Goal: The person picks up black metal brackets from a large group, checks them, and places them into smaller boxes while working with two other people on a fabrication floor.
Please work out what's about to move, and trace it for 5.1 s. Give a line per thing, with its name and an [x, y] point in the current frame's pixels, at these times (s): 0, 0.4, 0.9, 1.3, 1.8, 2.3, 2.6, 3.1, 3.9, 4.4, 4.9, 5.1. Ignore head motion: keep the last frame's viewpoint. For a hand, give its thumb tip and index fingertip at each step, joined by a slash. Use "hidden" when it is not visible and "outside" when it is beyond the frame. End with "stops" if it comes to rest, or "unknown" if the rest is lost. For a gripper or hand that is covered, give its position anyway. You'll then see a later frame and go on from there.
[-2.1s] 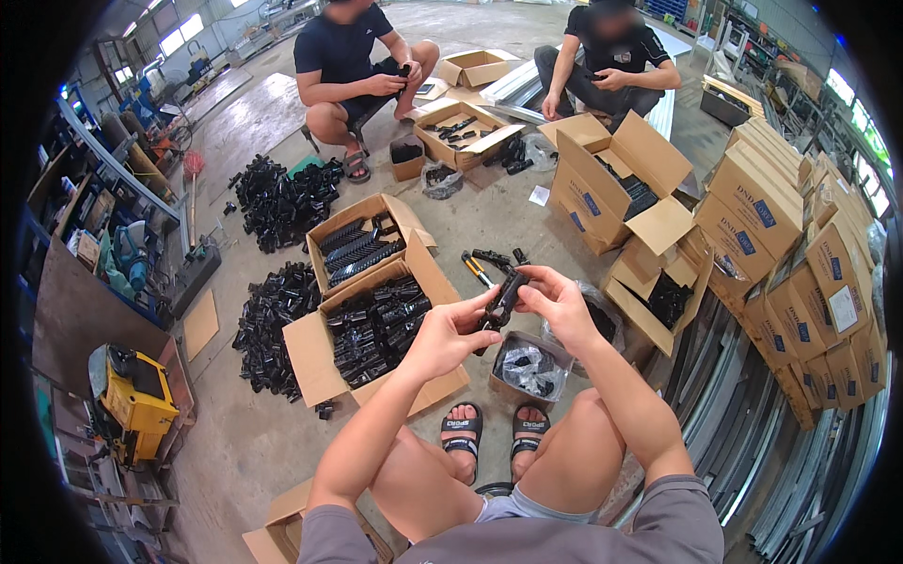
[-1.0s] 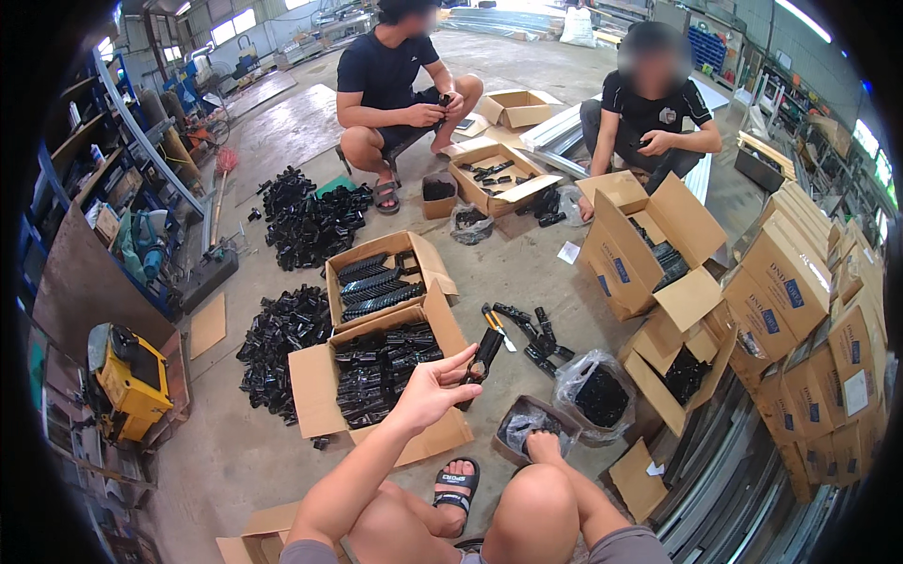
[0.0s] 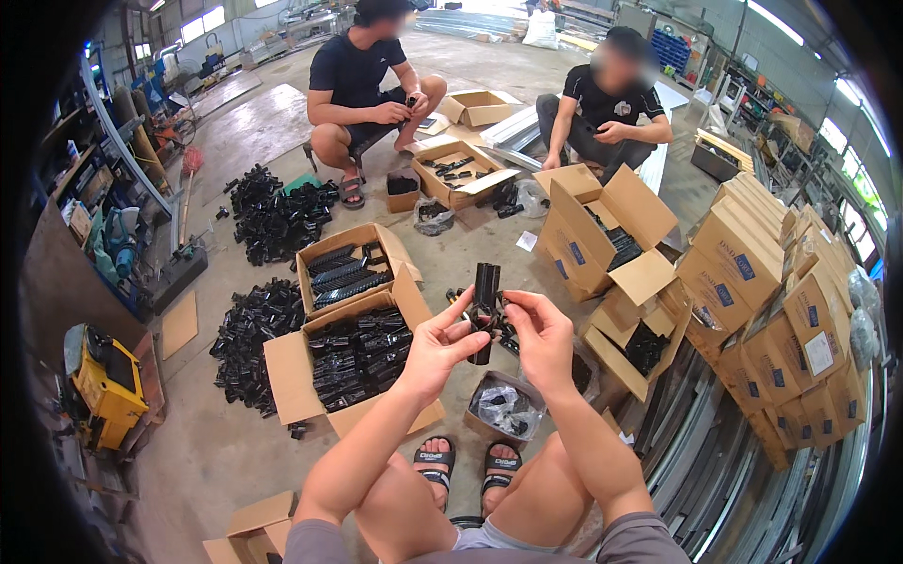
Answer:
black metal bracket: [484, 306] [486, 313] [494, 315] [497, 316] [506, 317] [485, 322] [488, 323] [399, 334] hidden hidden hidden hidden
black metal bracket: [513, 321] [513, 321] [513, 321] [513, 321] [513, 321] [513, 321] [513, 321] [513, 321] [513, 321] [510, 329] [500, 335] [501, 335]
left hand: [486, 339]/[472, 289] [488, 347]/[475, 293] [494, 349]/[481, 295] [499, 352]/[488, 297] [502, 355]/[492, 299] [484, 356]/[474, 302] [485, 357]/[478, 304] [387, 353]/[398, 318] [336, 373]/[333, 358] [440, 449]/[464, 406] [460, 449]/[472, 421] [458, 457]/[469, 424]
right hand: [510, 306]/[507, 296] [507, 310]/[509, 299] [512, 314]/[514, 303] [520, 302]/[514, 310] [524, 313]/[520, 322] [509, 315]/[504, 325] [506, 313]/[504, 330] [536, 305]/[532, 328] [535, 297]/[525, 317] [506, 350]/[517, 336] stops

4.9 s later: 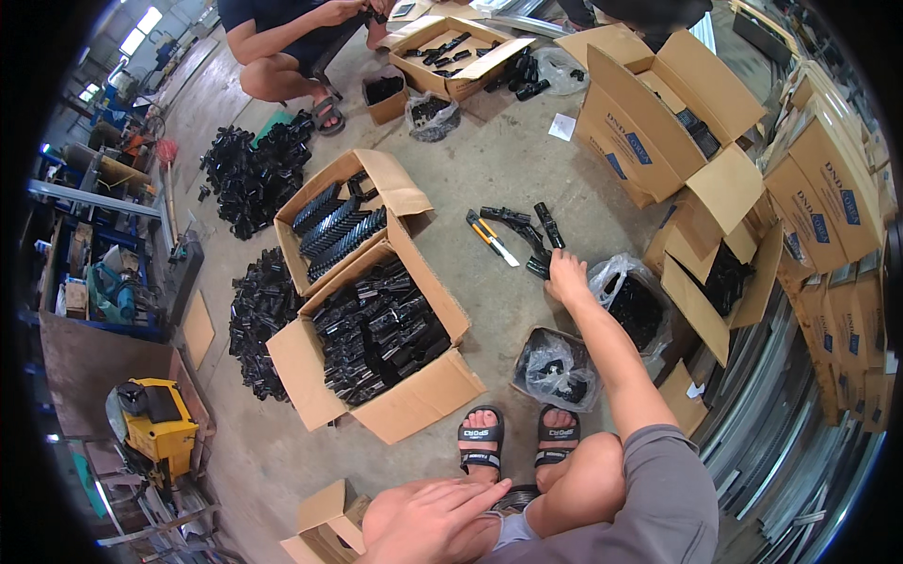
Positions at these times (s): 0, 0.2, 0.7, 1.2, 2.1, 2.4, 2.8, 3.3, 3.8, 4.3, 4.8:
black metal bracket: [547, 258] [550, 259] [550, 287] [530, 369] [531, 370] [535, 375] [544, 391] [538, 398] [526, 402] [505, 384] [497, 384]
left hand: [491, 525]/[505, 491] [491, 525]/[504, 488] [487, 512]/[492, 465] [503, 360]/[532, 342] [530, 407]/[523, 341] [527, 409]/[521, 359] [537, 427]/[526, 377] [537, 448]/[535, 398] [522, 457]/[523, 406] [492, 427]/[487, 393] [479, 415]/[480, 384]
right hand: [552, 282]/[559, 255] [552, 279]/[563, 257] [543, 279]/[547, 263] [517, 367]/[521, 344] [578, 333]/[561, 330] [570, 366]/[551, 336] [570, 383]/[558, 356] [550, 396]/[542, 363] [541, 400]/[532, 369] [639, 336]/[618, 301] [621, 317]/[622, 308]

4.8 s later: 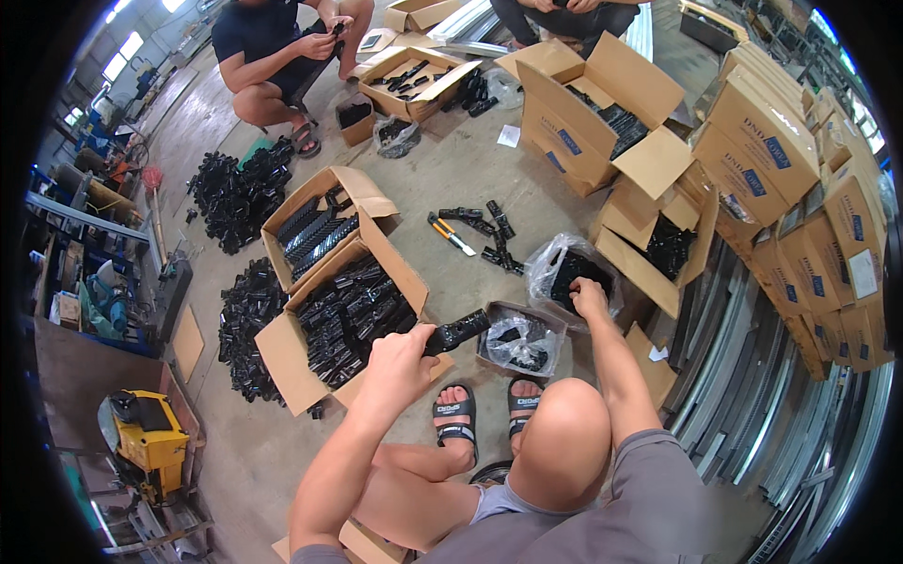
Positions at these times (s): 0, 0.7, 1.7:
left hand: [437, 360]/[435, 332] [434, 360]/[435, 329] [438, 360]/[436, 312]
right hand: [573, 293]/[573, 286] [568, 276]/[574, 273] [473, 333]/[473, 320]

